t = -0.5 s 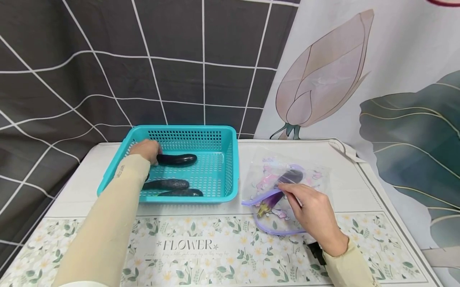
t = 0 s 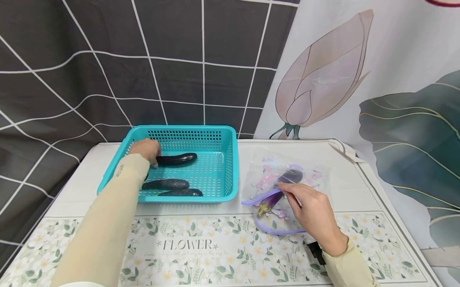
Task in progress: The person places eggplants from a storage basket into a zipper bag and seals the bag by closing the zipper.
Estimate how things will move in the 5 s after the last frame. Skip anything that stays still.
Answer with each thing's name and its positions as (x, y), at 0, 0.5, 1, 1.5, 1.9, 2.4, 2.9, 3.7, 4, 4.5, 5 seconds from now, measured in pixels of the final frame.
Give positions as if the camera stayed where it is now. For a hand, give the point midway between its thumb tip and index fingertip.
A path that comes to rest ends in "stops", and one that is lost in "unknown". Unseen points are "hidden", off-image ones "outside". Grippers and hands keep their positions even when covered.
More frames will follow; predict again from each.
long glossy dark purple eggplant: (171, 160) (171, 159) (170, 157) (170, 156) (173, 154) (175, 153) (178, 152) (181, 153) (182, 153) (184, 156) (186, 158)
left hand: (159, 161) (159, 159) (158, 158) (157, 157) (161, 155) (162, 155) (165, 154) (169, 155) (171, 156) (171, 159) (172, 162)

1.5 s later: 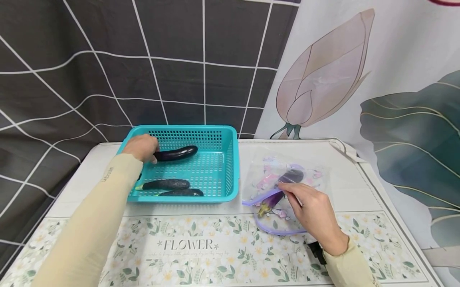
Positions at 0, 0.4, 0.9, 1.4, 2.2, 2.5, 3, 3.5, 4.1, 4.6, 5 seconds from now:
long glossy dark purple eggplant: (170, 155) (174, 154) (175, 153) (178, 152) (182, 153) (183, 153) (185, 155) (187, 158) (191, 163) (197, 168) (203, 174)
left hand: (158, 157) (162, 155) (163, 155) (166, 154) (169, 155) (171, 156) (171, 159) (173, 162) (178, 169) (184, 176) (190, 182)

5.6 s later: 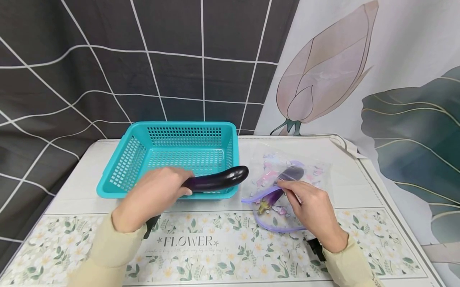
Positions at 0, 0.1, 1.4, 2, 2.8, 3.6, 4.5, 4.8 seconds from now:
long glossy dark purple eggplant: (209, 183) (211, 185) (226, 202) (234, 211) (239, 216) (245, 219) (250, 221) (251, 221)
left hand: (194, 190) (194, 192) (209, 208) (217, 217) (222, 223) (229, 228) (235, 230) (237, 231)

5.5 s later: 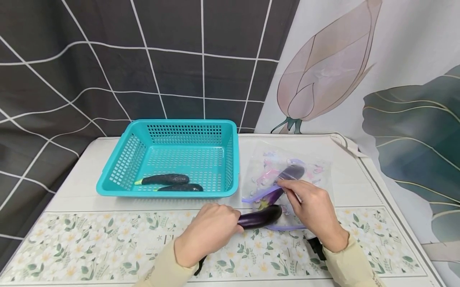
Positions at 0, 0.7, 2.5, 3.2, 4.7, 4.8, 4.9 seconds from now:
long glossy dark purple eggplant: (253, 220) (256, 221) (266, 215) (268, 214) (274, 208) stops
left hand: (240, 231) (246, 232) (249, 226) (252, 225) (262, 219) stops

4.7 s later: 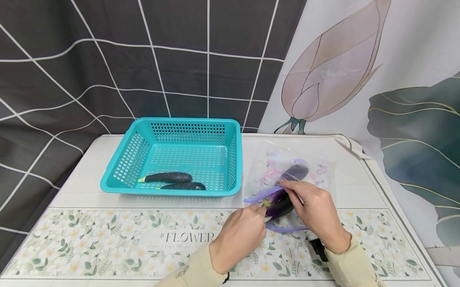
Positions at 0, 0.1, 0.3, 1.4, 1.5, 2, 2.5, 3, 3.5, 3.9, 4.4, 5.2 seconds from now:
long glossy dark purple eggplant: (277, 208) (278, 208) (278, 207) (282, 205) (282, 205) (284, 203) (286, 201) stops
left hand: (264, 219) (264, 219) (264, 219) (268, 215) (269, 216) (269, 215) (271, 215) (273, 213) (273, 212) (273, 211) (273, 213) (271, 214)

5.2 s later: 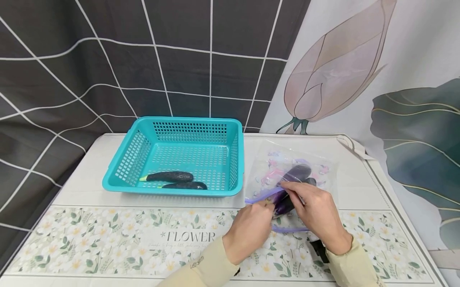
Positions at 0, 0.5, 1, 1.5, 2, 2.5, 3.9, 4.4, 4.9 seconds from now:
left hand: (272, 215) (268, 219) (261, 212) (250, 204) (240, 197) (226, 184) (183, 170) (175, 169) (166, 171)

